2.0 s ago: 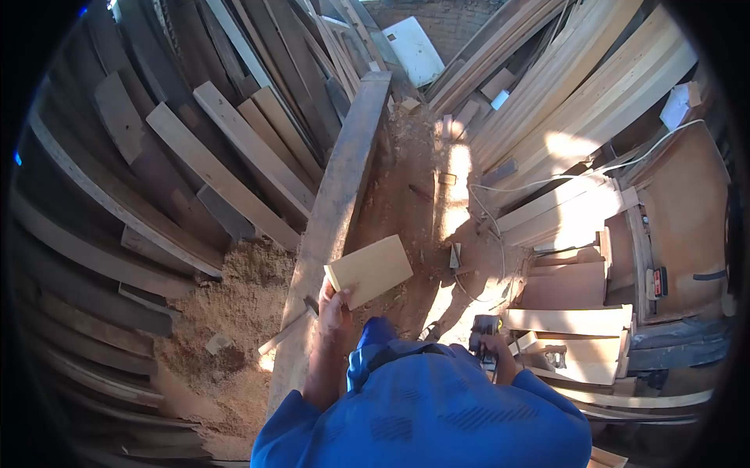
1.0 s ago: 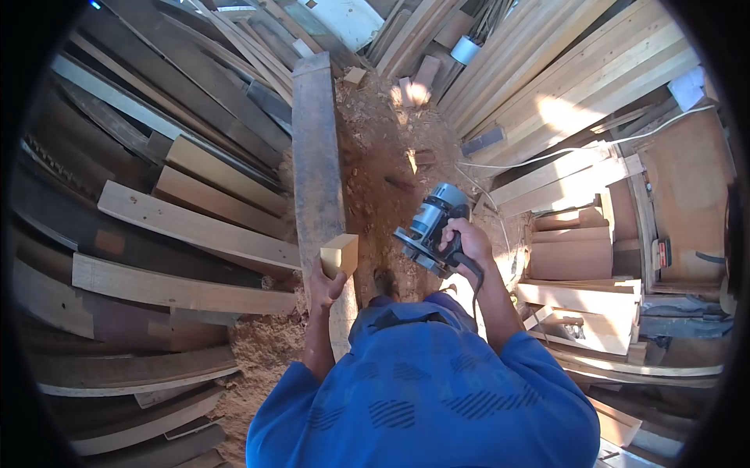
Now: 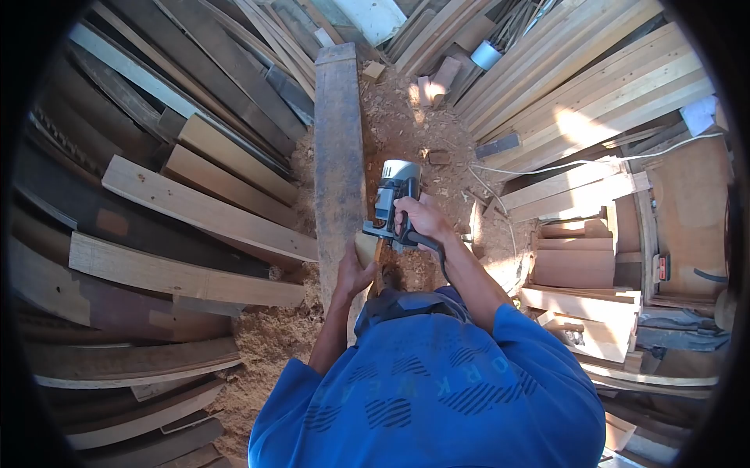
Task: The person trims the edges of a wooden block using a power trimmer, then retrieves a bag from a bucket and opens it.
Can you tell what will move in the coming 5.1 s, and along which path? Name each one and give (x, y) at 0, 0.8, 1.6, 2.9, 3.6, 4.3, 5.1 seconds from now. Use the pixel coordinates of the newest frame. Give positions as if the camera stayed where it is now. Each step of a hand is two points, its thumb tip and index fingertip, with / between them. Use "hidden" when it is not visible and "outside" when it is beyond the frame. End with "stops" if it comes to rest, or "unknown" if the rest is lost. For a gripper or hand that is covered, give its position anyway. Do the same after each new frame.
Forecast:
light wooden block: (367, 249) (372, 253) stops
left hand: (374, 263)/(357, 237) (369, 250)/(359, 231) (375, 246)/(370, 228) (365, 241)/(363, 224) stops
right hand: (397, 201)/(394, 209) (379, 204)/(379, 213) (379, 205)/(379, 217) (366, 189)/(367, 206) stops

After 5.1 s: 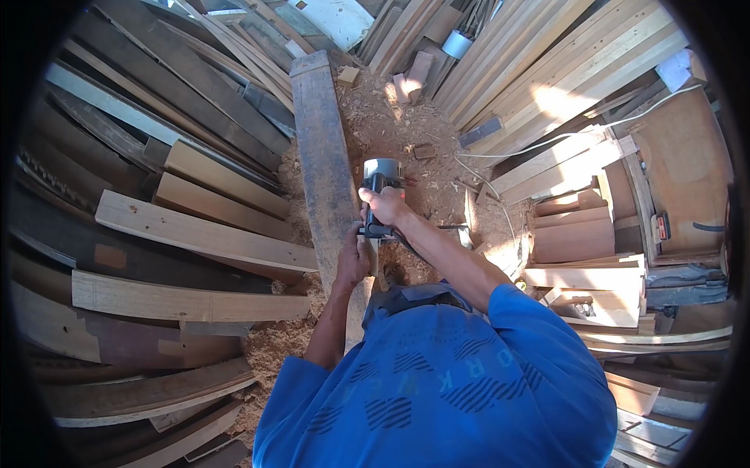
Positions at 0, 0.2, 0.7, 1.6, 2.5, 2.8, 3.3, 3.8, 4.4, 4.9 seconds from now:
light wooden block: (373, 255) (373, 255) (373, 255) (374, 254) (374, 253) (375, 253) (380, 250) (391, 242) (398, 290) (369, 301)
grey power trimmer with black handle: (381, 199) (382, 199) (383, 198) (385, 198) (385, 198) (387, 198) (399, 197) (453, 212) (496, 219) (461, 247)
left hand: (362, 240)/(359, 224) (362, 240)/(359, 224) (363, 239)/(360, 224) (364, 238)/(361, 222) (365, 237)/(362, 222) (367, 237)/(363, 220) (382, 238)/(368, 218) (390, 241)/(374, 217) (388, 258)/(394, 256) (355, 271)/(357, 272)
right hand: (359, 189)/(362, 206) (359, 190)/(362, 206) (360, 189)/(363, 205) (364, 187)/(367, 205) (367, 186)/(369, 204) (369, 184)/(371, 204) (386, 183)/(387, 199) (451, 208)/(451, 217) (501, 237)/(493, 231) (462, 269)/(457, 254)

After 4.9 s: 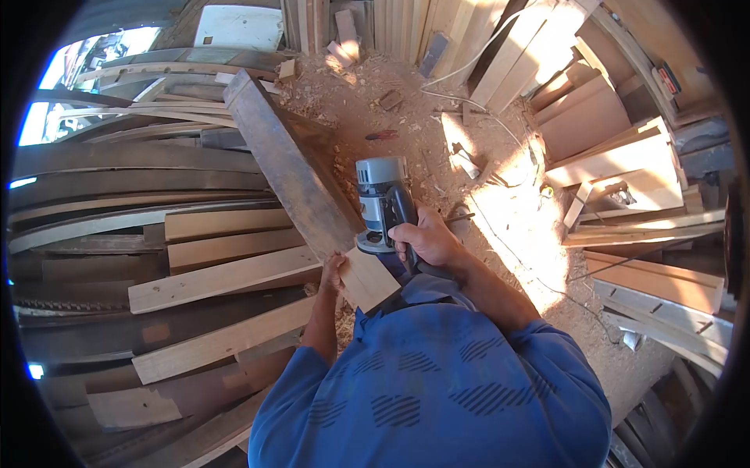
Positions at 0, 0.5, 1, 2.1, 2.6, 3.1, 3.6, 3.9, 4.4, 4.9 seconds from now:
light wooden block: (367, 278) (371, 287) (360, 283) (350, 279) (331, 263) (357, 273) (359, 286) stops
grey power trimmer with black handle: (384, 207) (375, 251) (344, 278) (346, 290) (360, 278) (363, 279) stops
left hand: (342, 256)/(345, 255) (354, 272)/(369, 264) (340, 272)/(353, 262) (330, 276)/(338, 261) (321, 284)/(311, 278) (336, 288)/(343, 279) (339, 290)/(354, 283) (344, 290)/(357, 282) (345, 290)/(359, 283) (340, 290)/(351, 277)
right hand: (393, 230)/(386, 215) (382, 275)/(382, 260) (352, 298)/(351, 285) (357, 298)/(354, 292) (371, 284)/(374, 280) (373, 284)/(368, 281) (368, 292)/(367, 289) (366, 294)/(367, 291) (363, 294)/(366, 291) (361, 297)/(364, 291)

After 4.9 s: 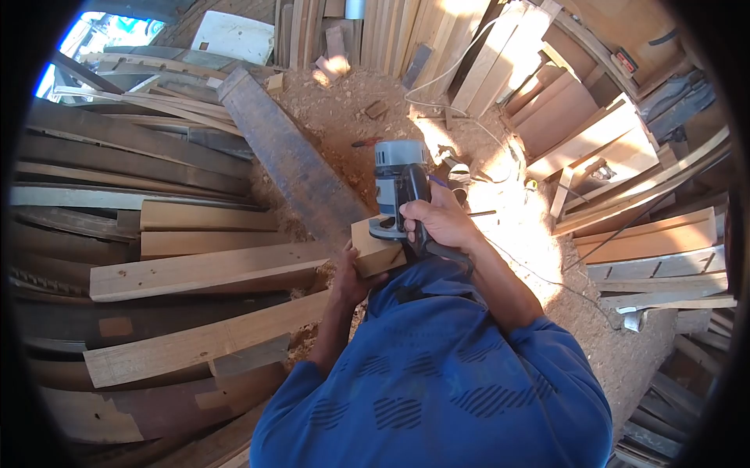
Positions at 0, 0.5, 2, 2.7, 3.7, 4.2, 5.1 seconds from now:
light wooden block: (377, 247) (378, 241) (337, 237) (345, 233) (359, 242) (354, 240) (356, 236)
grey power trimmer with black handle: (401, 192) (395, 190) (410, 194) (407, 197) (368, 177) (358, 173) (368, 170)
left hand: (354, 248)/(364, 236) (347, 234)/(375, 234) (315, 248)/(323, 215) (350, 237)/(322, 215) (362, 240)/(334, 212) (358, 233)/(333, 206) (358, 231)/(341, 202)
right hand: (402, 206)/(404, 203) (393, 207)/(393, 201) (426, 193)/(426, 194) (425, 209)/(424, 200) (370, 192)/(371, 192) (350, 168)/(355, 188) (357, 162)/(359, 185)

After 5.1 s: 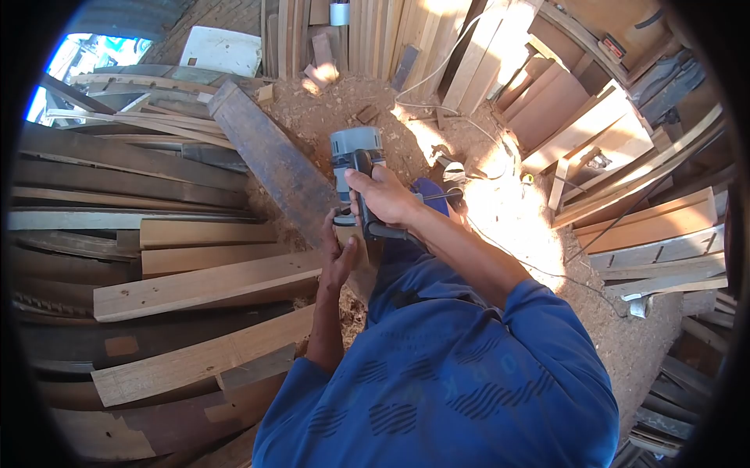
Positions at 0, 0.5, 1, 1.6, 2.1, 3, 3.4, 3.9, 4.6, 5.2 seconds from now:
right hand: (347, 170)/(351, 193) (340, 168)/(345, 190) (337, 171)/(341, 191) (335, 168)/(340, 190) (334, 169)/(339, 191) (334, 171)/(340, 192) (334, 172)/(340, 194) (333, 171)/(340, 193) (335, 171)/(341, 192) (336, 185)/(339, 191)

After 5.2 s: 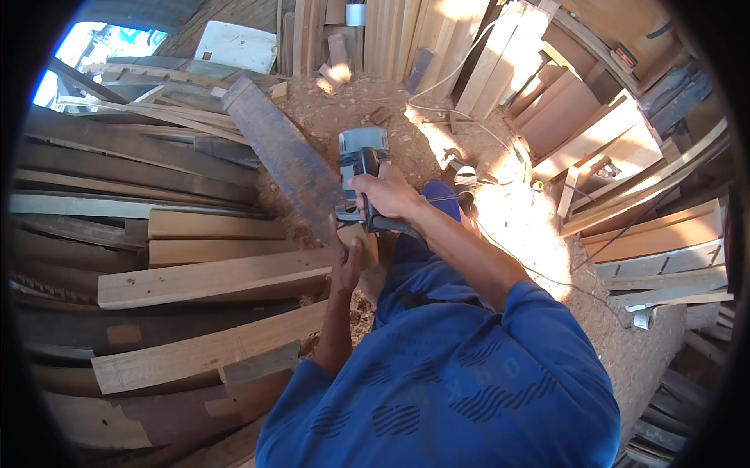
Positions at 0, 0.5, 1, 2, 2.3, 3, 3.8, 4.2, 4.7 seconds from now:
light wooden block: (359, 243) (347, 247) (340, 255) (344, 258) (347, 261) stops
grey power trimmer with black handle: (364, 178) (350, 182) (348, 199) (341, 195) (340, 198) (341, 200) (347, 198) stops
left hand: (356, 238)/(332, 216) (339, 253)/(326, 248) (333, 262)/(316, 252) (342, 270)/(322, 254) (345, 271)/(324, 255) (348, 270)/(329, 254) stops
right hand: (352, 182)/(355, 188) (347, 185)/(348, 193) (347, 197)/(348, 208) (341, 191)/(340, 200) (339, 198)/(339, 206) (338, 205)/(339, 212) (342, 202)/(343, 210) stops

